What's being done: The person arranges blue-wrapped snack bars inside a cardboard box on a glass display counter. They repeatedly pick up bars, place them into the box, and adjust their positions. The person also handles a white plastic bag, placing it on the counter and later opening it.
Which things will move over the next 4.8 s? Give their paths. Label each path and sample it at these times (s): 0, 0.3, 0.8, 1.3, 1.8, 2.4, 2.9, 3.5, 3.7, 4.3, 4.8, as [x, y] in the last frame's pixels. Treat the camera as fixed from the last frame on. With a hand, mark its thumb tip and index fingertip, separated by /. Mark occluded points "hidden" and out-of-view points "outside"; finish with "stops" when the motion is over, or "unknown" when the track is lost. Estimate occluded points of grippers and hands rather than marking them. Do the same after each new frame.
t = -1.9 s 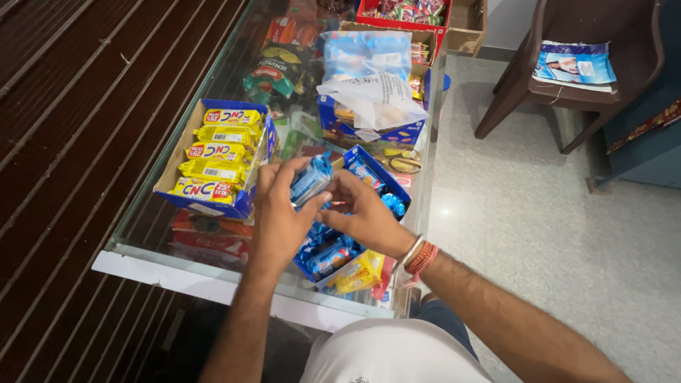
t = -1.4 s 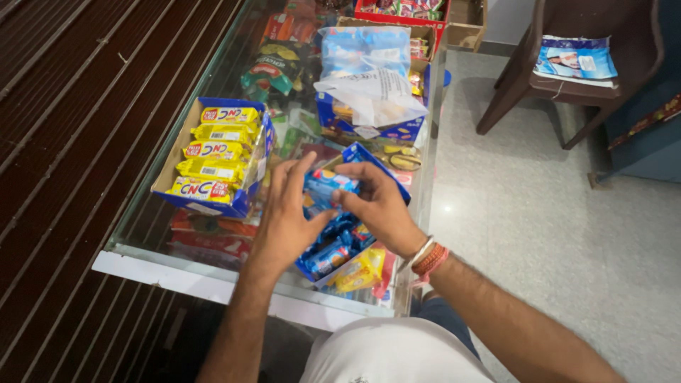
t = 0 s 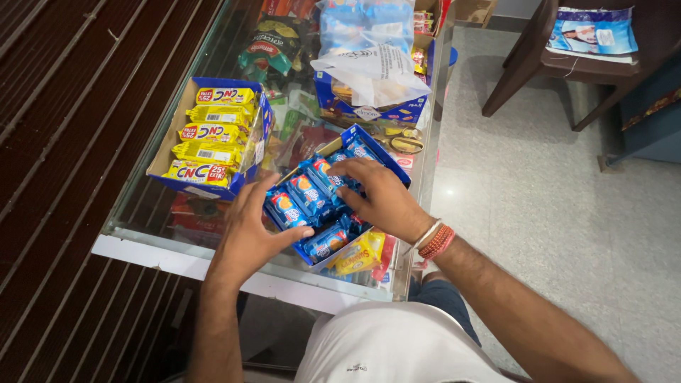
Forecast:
white plastic bag: [368, 51] [368, 51] [368, 51] [368, 51] [368, 51] [372, 61] [363, 73] [367, 46] [368, 37] [371, 32] [369, 64]
left hand: [311, 232]/[275, 173] [310, 233]/[271, 175] [333, 217]/[295, 156] [334, 215]/[293, 156] [327, 151]/[306, 109] [353, 18]/[354, 13] [359, 29]/[354, 24] outside outside outside outside
right hand: [340, 192]/[332, 171] [341, 190]/[333, 165] [369, 177]/[362, 155] [362, 184]/[355, 163] [390, 134]/[385, 113] [389, 92]/[372, 101] [401, 92]/[390, 95] [415, 96]/[403, 99] [427, 82]/[406, 81] [430, 78]/[401, 66] [424, 75]/[402, 68]

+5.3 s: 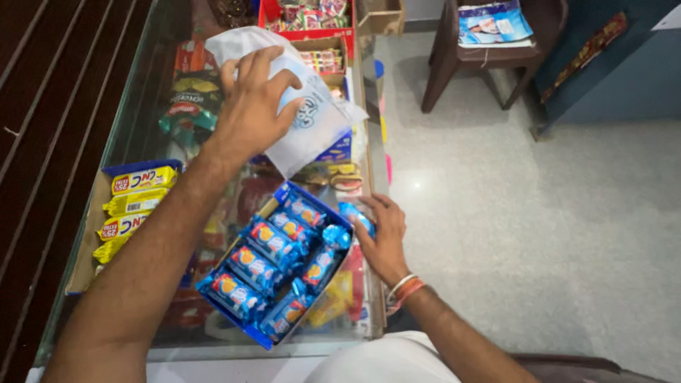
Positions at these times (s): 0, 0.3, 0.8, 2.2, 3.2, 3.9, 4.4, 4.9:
white plastic bag: [293, 96] [288, 90] [289, 92] [280, 85] [280, 95] stops
blue-wrapped snack bar: [356, 218] [363, 220] [353, 165] [336, 181] [292, 216] [290, 232] [292, 227] [293, 222]
blue-wrapped snack bar: hidden hidden hidden hidden [218, 183] [261, 220] [286, 212] [297, 208]
left hand: [301, 108]/[295, 87] [336, 162]/[330, 137] [286, 115]/[295, 104] [312, 114]/[295, 93] [238, 178]/[205, 169] [274, 207]/[256, 182] [298, 218]/[268, 181] [319, 232]/[268, 174]
right hand: [355, 222]/[365, 200] [359, 232]/[364, 206] [339, 177]/[349, 153] [343, 173]/[332, 177] [303, 225]/[291, 199] [297, 232]/[291, 182] [308, 200]/[316, 184] [316, 189]/[331, 175]

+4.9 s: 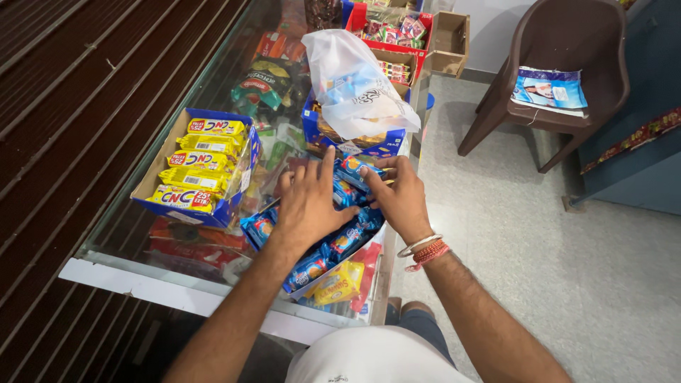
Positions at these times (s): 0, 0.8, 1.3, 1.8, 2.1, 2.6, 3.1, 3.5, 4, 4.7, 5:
white plastic bag: [353, 85] [353, 85] [353, 85] [353, 85] [353, 85] [353, 85] [353, 85] [360, 91] [347, 71] [339, 80] [338, 78]
blue-wrapped snack bar: [340, 193] [334, 191] [333, 193] [321, 188] stops
blue-wrapped snack bar: [360, 173] [347, 175] [347, 177] [343, 178] stops
left hand: [355, 213]/[327, 147] [336, 209]/[320, 163] [338, 211]/[321, 167] [312, 245]/[277, 187] [309, 241]/[275, 192] [323, 238]/[284, 181] [301, 196]/[262, 156] [356, 136]/[346, 115] [332, 106]/[340, 74] [342, 102]/[360, 64] [339, 104]/[360, 66]
right hand: [365, 173]/[379, 167] [350, 188]/[349, 167] [342, 189]/[341, 165] [347, 199]/[343, 168] [339, 209]/[325, 182] [320, 228]/[311, 187] [354, 183]/[358, 151] [384, 137]/[381, 127] [369, 107]/[366, 95] [345, 115]/[345, 101] [341, 117]/[342, 106]

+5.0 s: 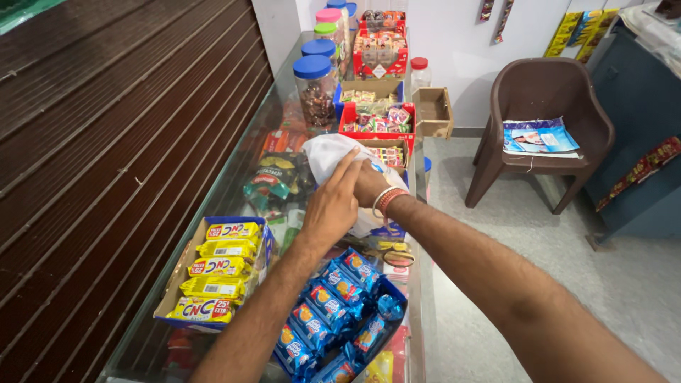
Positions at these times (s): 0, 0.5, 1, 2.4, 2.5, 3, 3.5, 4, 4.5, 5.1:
white plastic bag: [340, 165] [347, 164] [362, 193] stops
blue-wrapped snack bar: hidden [374, 193] [413, 274] [331, 365] [343, 360] [343, 360] [343, 360] [343, 347] [347, 348] [351, 343]
blue-wrapped snack bar: hidden hidden [369, 248] [291, 283] [301, 283] [358, 285] [384, 296] [372, 309] [373, 312] [375, 317]
left hand: [347, 194]/[360, 160] [347, 205]/[360, 172] [368, 278]/[372, 230] [280, 296]/[280, 285] [294, 300]/[287, 282] [353, 316]/[338, 284] [352, 335]/[340, 305] [357, 351]/[346, 328] [361, 353]/[347, 318] [367, 349]/[348, 319]
right hand: [348, 194]/[347, 184] [364, 215]/[377, 177] [411, 282]/[394, 254] [350, 361]/[336, 328] [349, 348]/[343, 308] [390, 284]/[377, 254] [394, 296]/[389, 268] [389, 304]/[377, 286] [397, 301]/[368, 296] [394, 311]/[364, 302]

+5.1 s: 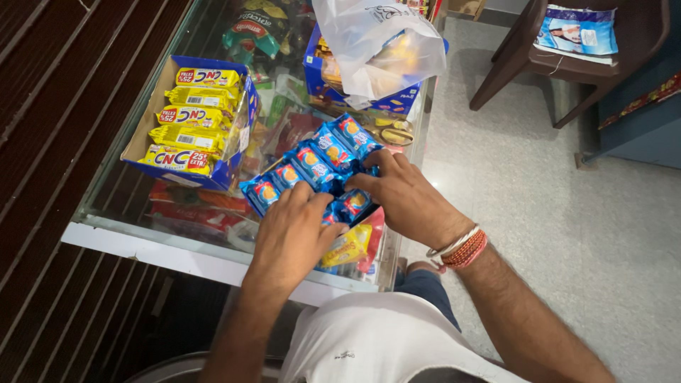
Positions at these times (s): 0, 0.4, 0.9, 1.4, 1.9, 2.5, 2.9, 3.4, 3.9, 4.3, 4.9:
blue-wrapped snack bar: [330, 217] [317, 219] [313, 228] [310, 221] [310, 235] [310, 235] [310, 235] [310, 235] [309, 223] [303, 226] [302, 220]
blue-wrapped snack bar: [356, 203] [355, 201] [354, 204] [353, 196] [357, 195] [357, 195] [357, 195] [357, 195] [357, 195] [354, 195] [350, 190]
left hand: [343, 230]/[329, 200] [334, 232]/[321, 203] [315, 242]/[315, 215] [313, 236]/[310, 206] [321, 220]/[287, 163] [341, 199]/[307, 136] [347, 204]/[332, 142] [345, 210]/[327, 143] [320, 244]/[298, 158] [309, 249]/[290, 218] [310, 238]/[290, 207]
right hand: [379, 199]/[349, 186] [386, 197]/[348, 185] [378, 200]/[345, 193] [375, 199]/[344, 187] [363, 172]/[353, 136] [351, 184]/[347, 143] [359, 174]/[349, 141] [362, 196]/[366, 140] [364, 209]/[372, 137] [369, 204]/[355, 178] [350, 212]/[347, 191]

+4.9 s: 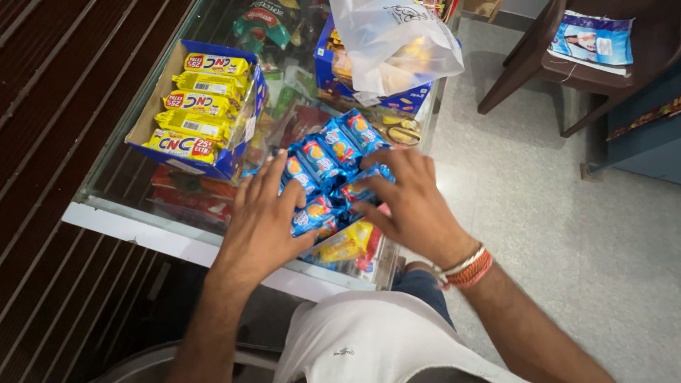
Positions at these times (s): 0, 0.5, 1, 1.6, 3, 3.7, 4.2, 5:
white plastic bag: [394, 43] [394, 43] [394, 43] [394, 43] [394, 43] [394, 43] outside outside
blue-wrapped snack bar: [312, 216] [309, 216] [308, 216] [310, 215] [305, 230] stops
left hand: [315, 234]/[297, 201] [309, 232]/[294, 203] [310, 237]/[296, 204] [307, 237]/[298, 205] [346, 211]/[325, 138] [327, 185]/[319, 143] [378, 73]/[388, 43] [381, 54]/[403, 12]
right hand: [359, 210]/[357, 188] [345, 257]/[329, 226] [345, 247]/[335, 227] [375, 185]/[361, 168] [340, 157]/[333, 125] [394, 126]/[393, 100] [407, 68]/[417, 43] [367, 46]/[365, 30]

